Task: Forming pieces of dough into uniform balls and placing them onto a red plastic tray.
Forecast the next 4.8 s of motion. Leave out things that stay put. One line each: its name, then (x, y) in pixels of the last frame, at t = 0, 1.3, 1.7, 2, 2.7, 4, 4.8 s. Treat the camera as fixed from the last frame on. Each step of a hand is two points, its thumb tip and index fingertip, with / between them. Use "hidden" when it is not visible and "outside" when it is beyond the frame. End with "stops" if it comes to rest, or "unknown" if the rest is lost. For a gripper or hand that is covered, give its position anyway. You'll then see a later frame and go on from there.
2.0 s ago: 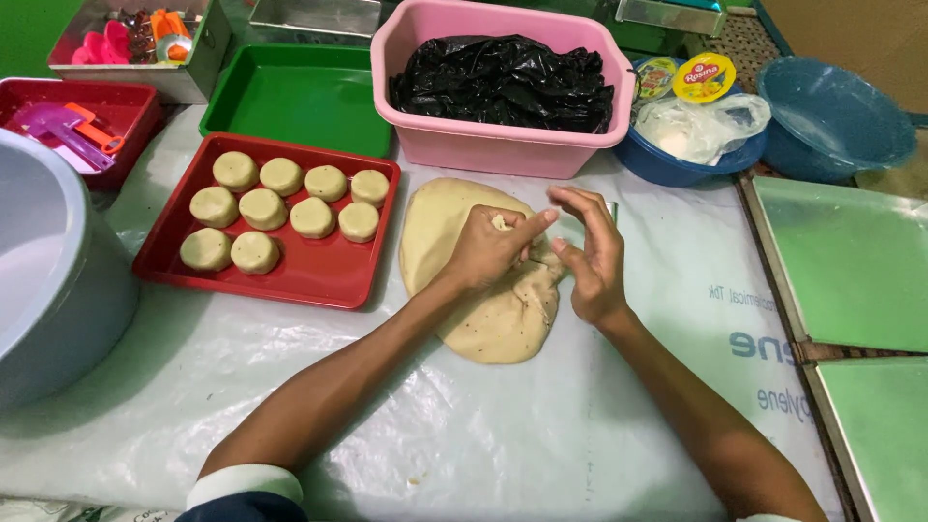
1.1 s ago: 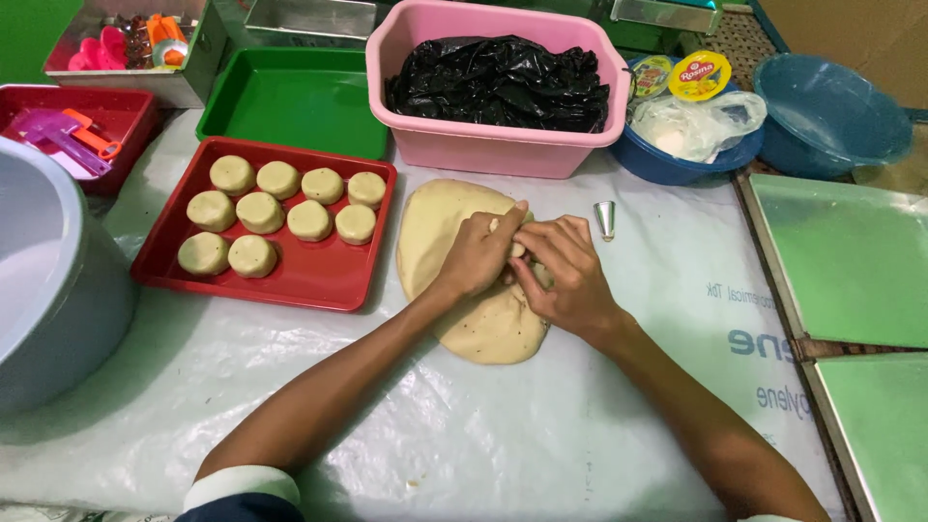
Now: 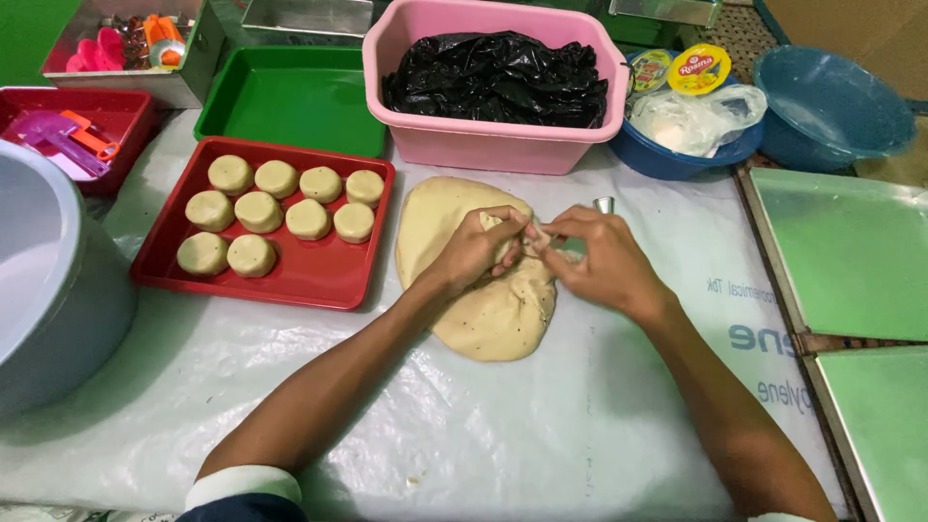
small ball of dough: (502, 235) (494, 239) (496, 238) (498, 240) (485, 220) (524, 218) (533, 234)
left hand: (522, 219)/(529, 237) (506, 202)/(520, 239) (506, 198)/(520, 240) (509, 202)/(522, 241) (479, 160)/(514, 199) (517, 185)/(525, 160) (499, 192)/(526, 151)
right hand: (545, 248)/(541, 234) (526, 265)/(565, 271) (531, 263)/(559, 272) (536, 261)/(565, 269) (545, 222)/(546, 206) (519, 245)/(519, 174) (541, 180)/(544, 115)

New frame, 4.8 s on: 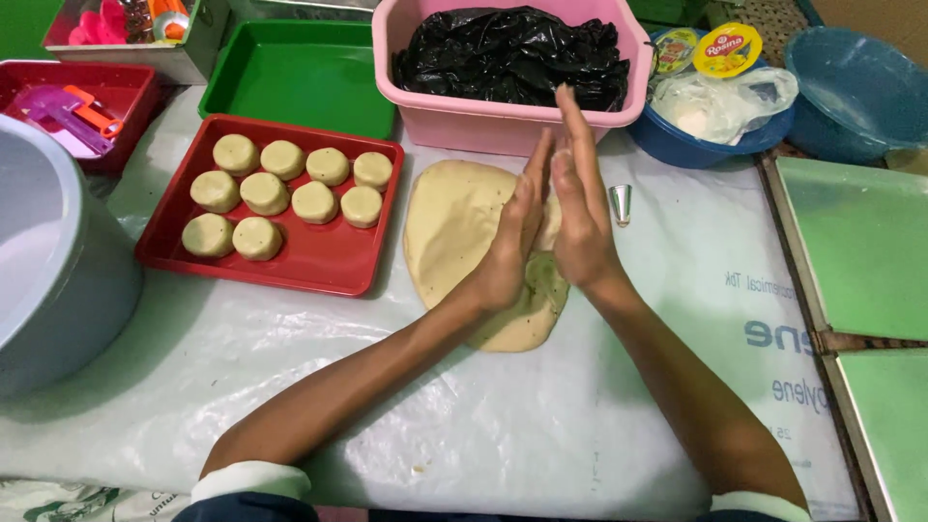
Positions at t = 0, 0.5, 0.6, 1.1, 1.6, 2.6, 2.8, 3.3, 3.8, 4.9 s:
small ball of dough: (547, 220) (527, 221) (555, 242) (500, 220) (550, 206) (528, 209) (522, 207) (525, 212) (529, 224) (515, 201)
left hand: (513, 176)/(540, 133) (530, 228)/(517, 137) (540, 222)/(531, 149) (494, 173)/(485, 66) (577, 215)/(543, 134) (532, 195)/(526, 153) (534, 192)/(528, 148) (544, 230)/(537, 162) (535, 206)/(530, 158) (531, 189)/(542, 169)
right hand: (557, 163)/(561, 94) (532, 232)/(542, 121) (581, 201)/(575, 100) (530, 222)/(478, 190) (628, 155)/(582, 110) (501, 222)/(512, 192) (505, 234)/(514, 169) (508, 233)/(518, 184) (497, 233)/(511, 198) (508, 220)/(522, 182)

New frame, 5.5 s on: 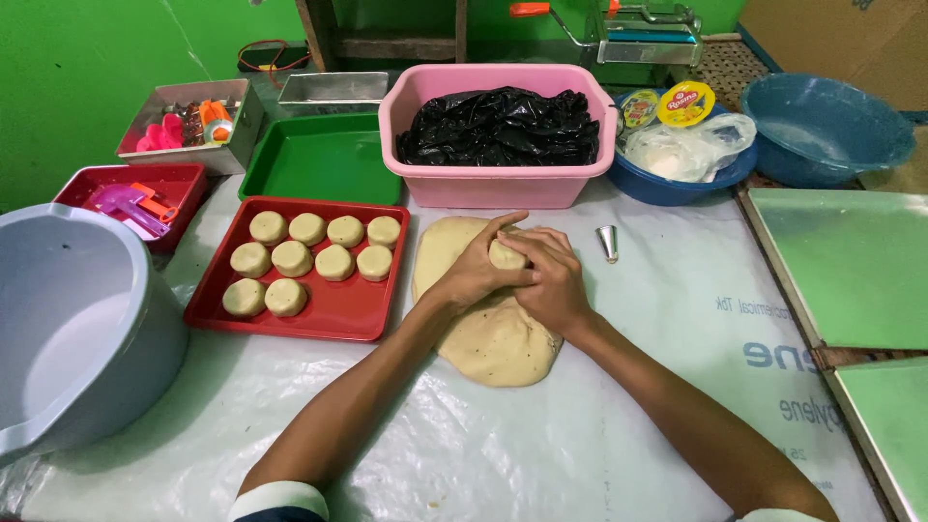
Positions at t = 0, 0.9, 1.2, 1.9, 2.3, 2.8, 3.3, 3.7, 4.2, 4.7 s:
small ball of dough: (508, 254) (491, 267) (507, 257) (518, 263) (527, 263) (519, 263) (515, 264) (515, 267) (525, 266) (525, 261)
left hand: (537, 284)/(527, 213) (496, 238)/(513, 210) (509, 239)/(515, 211) (534, 280)/(525, 211) (533, 285)/(524, 210) (520, 249)/(517, 213) (530, 266)/(520, 210) (524, 258)/(515, 212) (531, 277)/(520, 213) (537, 286)/(534, 218)
right hand: (517, 261)/(501, 238) (485, 289)/(489, 242) (494, 275)/(510, 241) (506, 274)/(506, 242) (506, 272)/(508, 251) (498, 277)/(500, 243) (496, 279)/(503, 244) (493, 279)/(503, 248) (495, 274)/(510, 252) (509, 277)/(514, 248)

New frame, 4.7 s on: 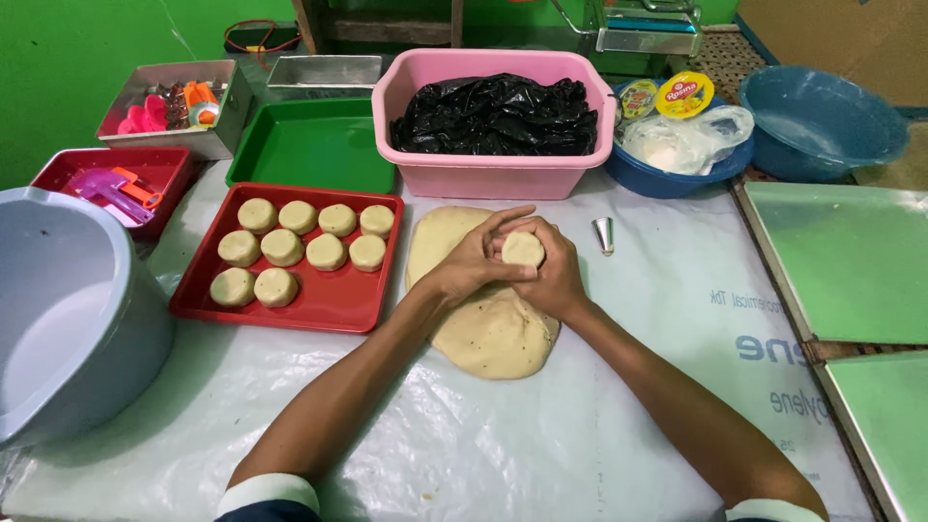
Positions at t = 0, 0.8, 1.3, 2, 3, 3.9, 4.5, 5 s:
small ball of dough: (522, 251) (501, 248) (496, 242) (500, 236) (505, 237) (513, 252) (523, 256) (522, 257)
left hand: (534, 276)/(532, 207) (531, 276)/(529, 247) (532, 264)/(524, 231) (508, 219)/(513, 206) (509, 222)/(510, 196) (535, 274)/(523, 204) (533, 272)/(523, 201) (528, 257)/(521, 205)
right hand: (505, 267)/(511, 237) (506, 258)/(487, 241) (496, 262)/(496, 214) (507, 248)/(501, 216) (518, 231)/(508, 204) (500, 262)/(498, 231) (492, 266)/(499, 248) (499, 267)/(500, 250)

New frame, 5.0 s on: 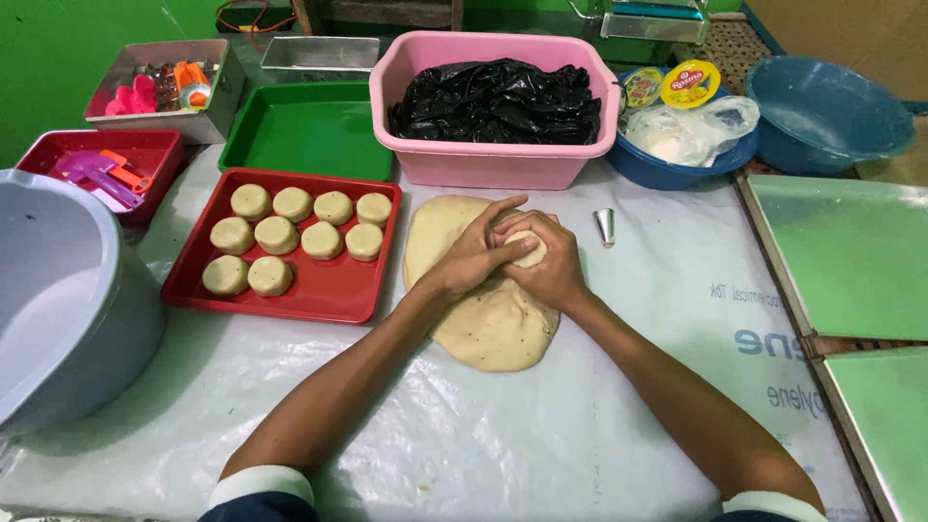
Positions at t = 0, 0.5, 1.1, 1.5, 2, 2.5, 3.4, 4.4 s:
small ball of dough: (525, 248) (515, 236) (508, 228) (518, 236) (527, 247) stops
left hand: (531, 248)/(525, 194) (504, 210)/(500, 180) (526, 207)/(509, 188) (528, 239)/(504, 186) (532, 246)/(515, 194) (529, 240)/(513, 194) (539, 255)/(519, 193) (526, 238)/(497, 192)
right hand: (501, 258)/(503, 240) (496, 238)/(504, 214) (491, 253)/(505, 199) (496, 241)/(504, 208) (492, 246)/(503, 234) (492, 253)/(500, 239) (498, 247)/(511, 226) (505, 252)/(515, 221)

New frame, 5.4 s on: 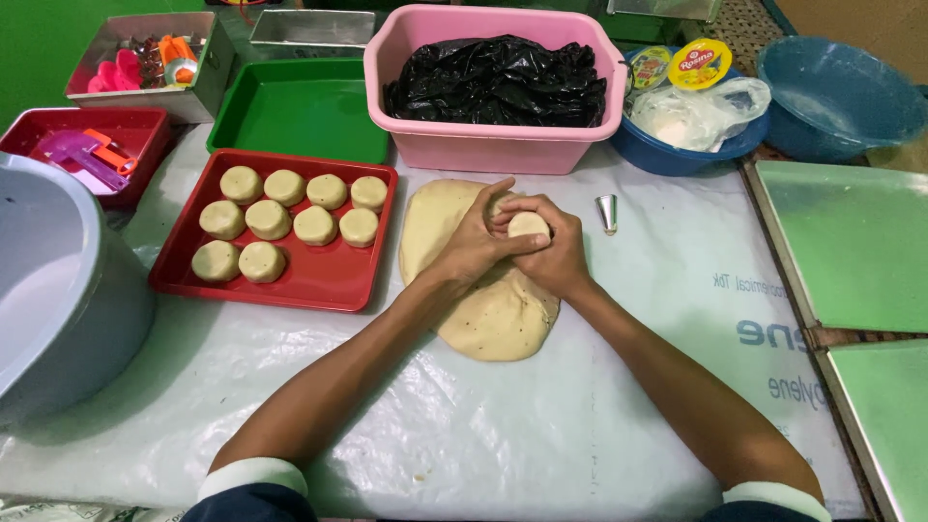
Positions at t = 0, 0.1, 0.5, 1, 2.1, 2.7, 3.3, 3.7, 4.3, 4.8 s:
small ball of dough: (528, 229) (526, 230) (524, 232) (516, 216) (321, 272) (304, 278) stops
left hand: (539, 245)/(509, 178) (540, 242)/(508, 183) (540, 242)/(510, 181) (526, 226)/(497, 165) (475, 198)/(497, 201) (502, 224)/(508, 211) (486, 218)/(505, 202) (507, 221)/(514, 205) (522, 230)/(528, 216) (522, 230)/(527, 217)
right hand: (497, 238)/(500, 207) (500, 244)/(499, 213) (498, 242)/(503, 208) (501, 239)/(514, 187) (292, 312)/(268, 260) (286, 299)/(278, 264) (405, 209)/(395, 176) (533, 241)/(541, 230) (536, 246)/(561, 250) (537, 248)/(556, 249)

